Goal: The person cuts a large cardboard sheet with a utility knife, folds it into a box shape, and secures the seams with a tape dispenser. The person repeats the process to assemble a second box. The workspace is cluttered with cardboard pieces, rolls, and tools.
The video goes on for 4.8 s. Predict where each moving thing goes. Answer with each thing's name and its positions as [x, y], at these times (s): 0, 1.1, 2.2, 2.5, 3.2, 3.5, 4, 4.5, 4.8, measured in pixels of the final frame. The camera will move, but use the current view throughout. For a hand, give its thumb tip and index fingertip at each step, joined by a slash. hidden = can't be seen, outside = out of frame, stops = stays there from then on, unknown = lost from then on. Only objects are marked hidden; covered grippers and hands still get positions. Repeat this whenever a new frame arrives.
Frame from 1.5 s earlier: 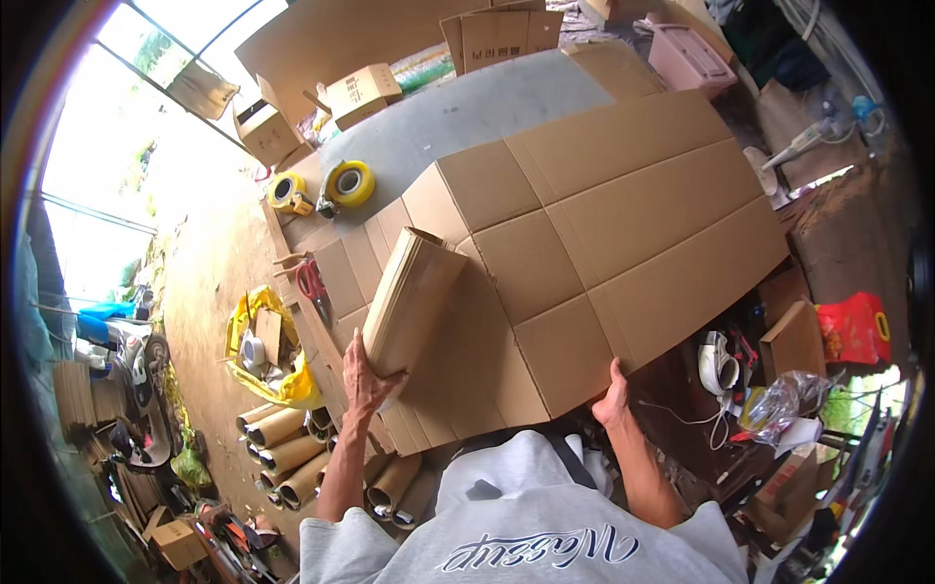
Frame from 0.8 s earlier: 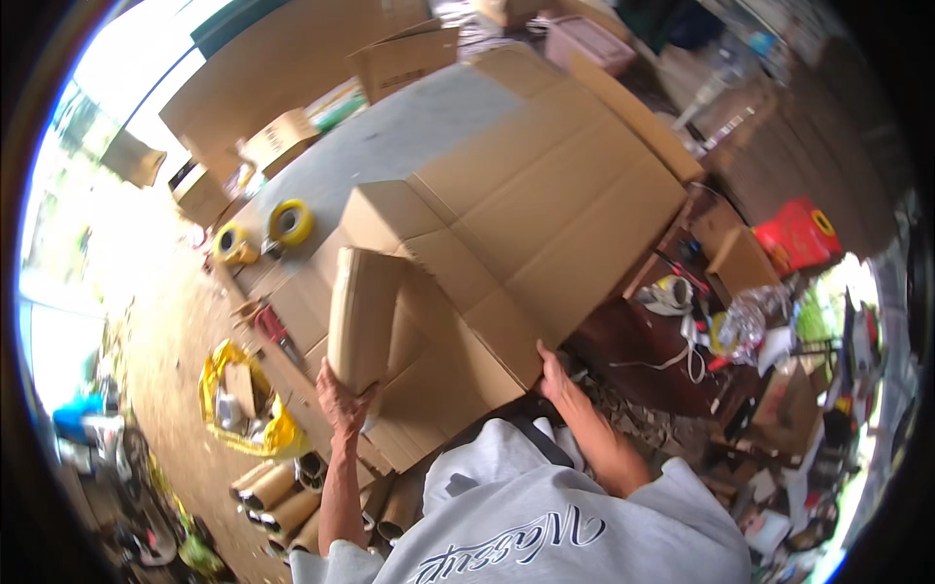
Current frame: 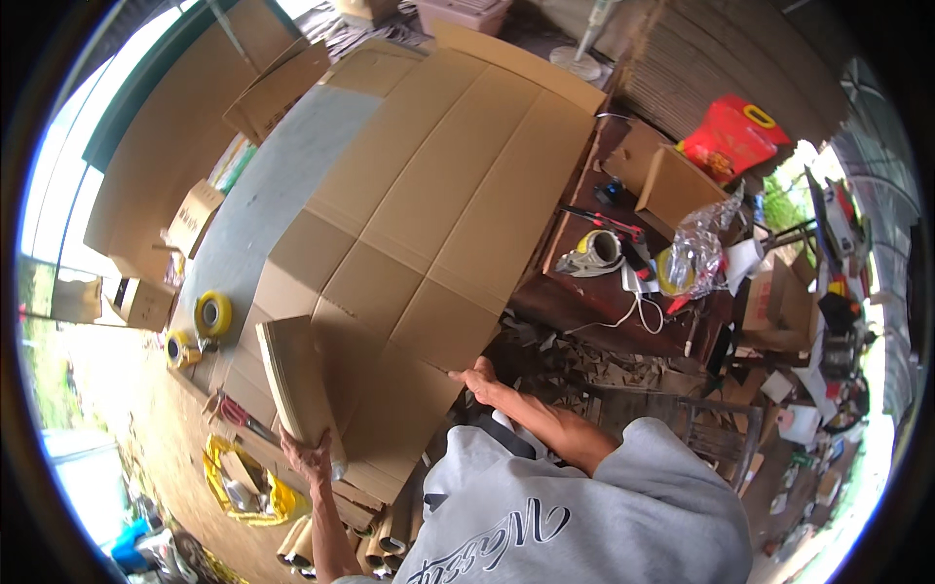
large cardboard sheet: [424, 241] [314, 287] stops
red and black utility knife: [602, 220] [589, 220] [513, 180] [320, 250] [243, 278] [268, 301] [277, 317] [287, 321] [295, 321]
left hand: [328, 435]/[278, 424] [326, 439]/[277, 428] [304, 409]/[266, 405] [259, 308]/[254, 307] [274, 265]/[275, 263] [277, 263]/[275, 263] stops
right hand: [448, 377]/[451, 368] [599, 209]/[595, 190] [532, 187]/[530, 188] [362, 248]/[351, 236] [289, 265]/[282, 258] [316, 280]/[313, 282] [331, 302]/[339, 301] [346, 308]/[348, 308] [355, 313]/[351, 309]

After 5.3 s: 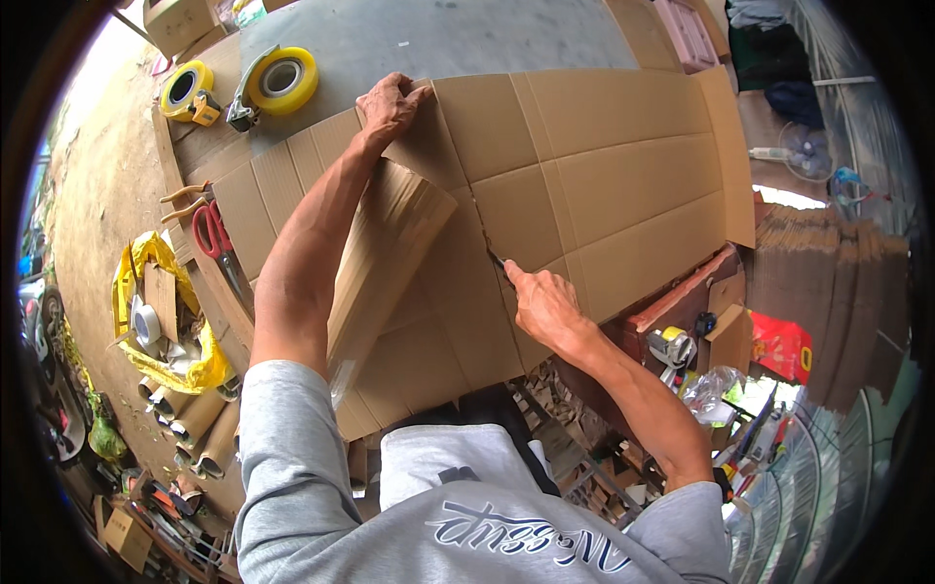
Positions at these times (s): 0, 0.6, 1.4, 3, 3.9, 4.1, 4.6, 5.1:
large cardboard sheet: [538, 212] [538, 212] [538, 212] [538, 212] [538, 212] [629, 184] [619, 188] [646, 203]
cut cardboard piece for box: hidden hidden [394, 290] [394, 290] [349, 263] [357, 259] [336, 270] [362, 263]
red and black utility knife: [501, 266] [518, 313] [534, 357] [599, 373] [746, 372] [746, 372] [746, 372] hidden
left hand: [430, 91]/[407, 85] [428, 90]/[407, 85] [423, 87]/[401, 84] [439, 115]/[448, 106] [379, 398]/[370, 386] [387, 392]/[359, 374] [405, 399]/[368, 370] [392, 401]/[367, 388]
right hand: [530, 291]/[521, 277] [538, 334]/[527, 317] [546, 375]/[533, 342] [566, 378]/[567, 380] [675, 314]/[677, 310] [568, 306]/[569, 313] [577, 288]/[578, 293] [575, 293]/[579, 292]

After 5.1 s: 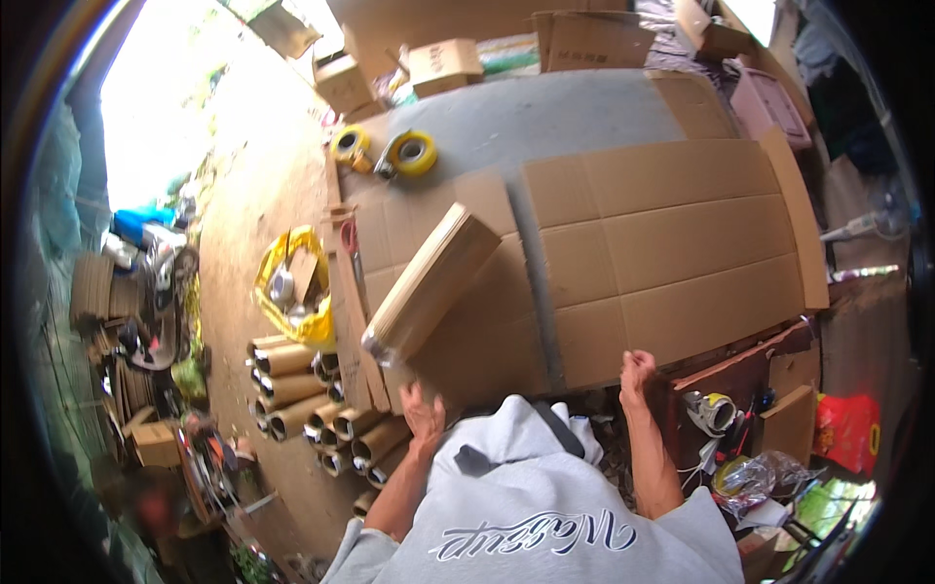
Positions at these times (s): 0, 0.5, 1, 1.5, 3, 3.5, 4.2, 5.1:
cut cardboard piece for box: [453, 299] [464, 301] [478, 307] [483, 288] [471, 331] [479, 333] [494, 329] [497, 330]
rolled cardboard tube: [431, 282] [414, 271] [439, 287] [442, 312] [468, 336] [480, 335] stops
left hand: [439, 400]/[423, 383] [404, 350]/[372, 299] [397, 334]/[398, 284] [440, 370]/[430, 318] [456, 367]/[454, 365] [460, 344]/[448, 323] [457, 364]/[441, 305] [459, 359]/[448, 319]
right hand: [626, 353]/[631, 353] [534, 352]/[551, 349] [567, 357]/[568, 371] [576, 350]/[575, 356] [479, 325]/[485, 307] [509, 356]/[497, 317] [610, 338]/[620, 339] [606, 346]/[609, 342]

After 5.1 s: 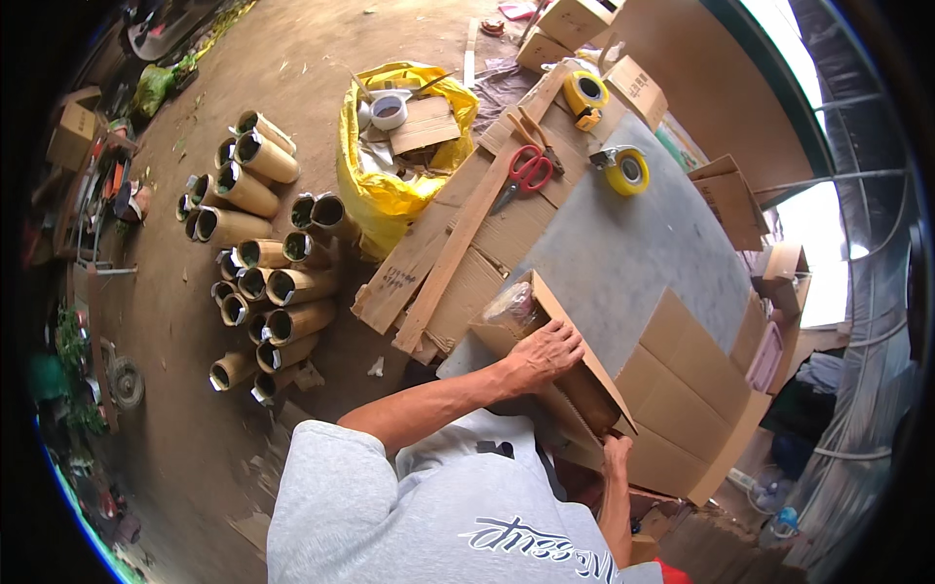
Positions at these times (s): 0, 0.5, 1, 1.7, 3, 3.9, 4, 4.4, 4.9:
cut cardboard piece for box: [558, 362] [574, 364] [571, 361] [548, 351] [570, 360] [583, 356] stops
white tape dispenser: [615, 516] [615, 516] [615, 516] [615, 516] [612, 493] [569, 407] [571, 407] [572, 407] [580, 398]
left hand: [545, 377]/[576, 346] [541, 361]/[557, 338] [520, 346]/[531, 328] [536, 316]/[554, 317] [550, 340]/[557, 339] [571, 377]/[575, 366] [586, 378]/[579, 373] [594, 386]/[584, 387] [593, 374]/[585, 373]
right hand: [606, 434]/[606, 431] [575, 400]/[593, 376] [576, 370]/[582, 359] [594, 491]/[603, 489] [592, 492]/[608, 485] [532, 418]/[547, 406] [533, 419]/[547, 408] [534, 423]/[549, 411] [549, 420]/[555, 410]

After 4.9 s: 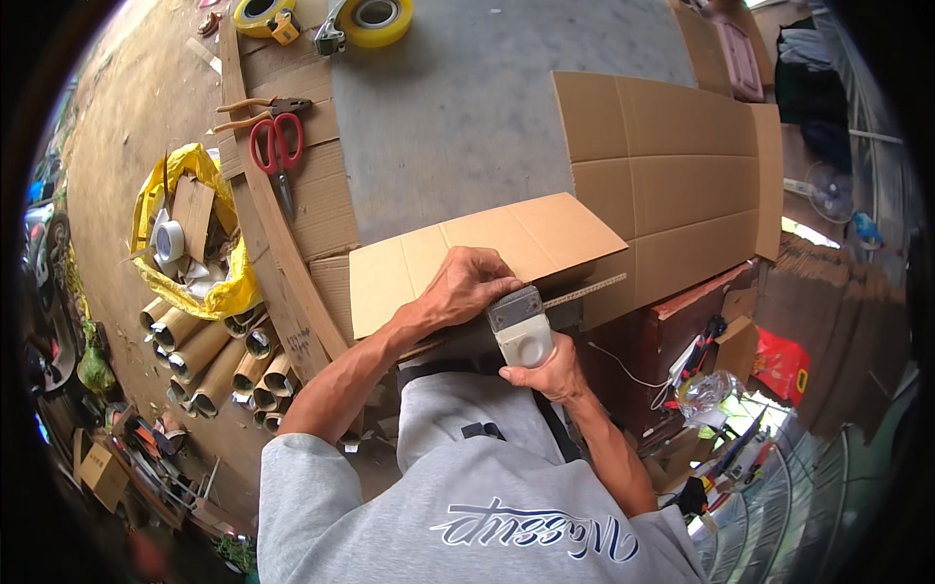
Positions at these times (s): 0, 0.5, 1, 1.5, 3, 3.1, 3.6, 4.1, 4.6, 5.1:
white tape dispenser: [520, 327] [520, 330] [521, 332] [517, 329] [518, 374] [514, 367] [508, 352] [516, 373] [523, 402] [503, 375]
left hand: [517, 286]/[510, 285] [488, 249]/[482, 253] [488, 264]/[474, 255] [472, 318]/[495, 273] [468, 308]/[487, 275] [469, 306]/[489, 275] [496, 307]/[494, 271] [496, 307]/[505, 271] [485, 308]/[498, 278] [480, 308]/[497, 278]
right hand: [504, 372]/[511, 344] [507, 373]/[513, 363] [507, 376]/[515, 365] [503, 372]/[511, 357] [528, 376]/[518, 398] [520, 366]/[523, 388] [510, 341]/[507, 356] [521, 370]/[511, 383] [535, 404]/[512, 407] [507, 372]/[499, 382]

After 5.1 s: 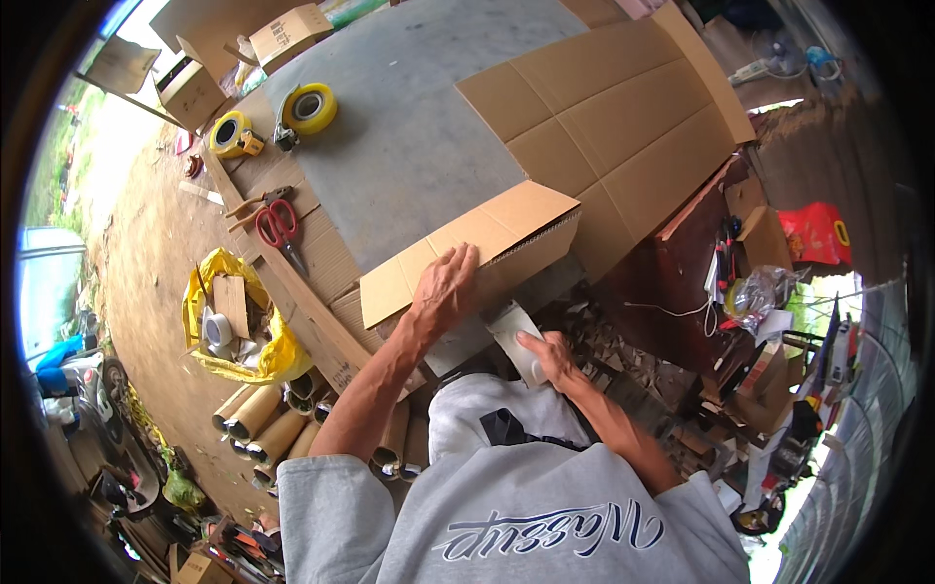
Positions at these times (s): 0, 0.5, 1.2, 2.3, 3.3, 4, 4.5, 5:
white tape dispenser: [517, 340] [507, 327] [506, 327] [540, 328] [582, 277] [571, 266] [574, 267] [583, 289]
left hand: [470, 286]/[471, 254] [491, 276]/[470, 257] [489, 279]/[465, 250] [487, 264]/[476, 267] [565, 233]/[557, 244] [526, 205]/[524, 204] [514, 226]/[514, 199] [539, 253]/[543, 218]
right hand: [520, 336]/[524, 354] [505, 320]/[517, 327] [502, 315]/[508, 333] [536, 323]/[552, 336] [596, 283]/[583, 293] [585, 263]/[574, 288] [587, 260]/[575, 281] [597, 290]/[583, 308]

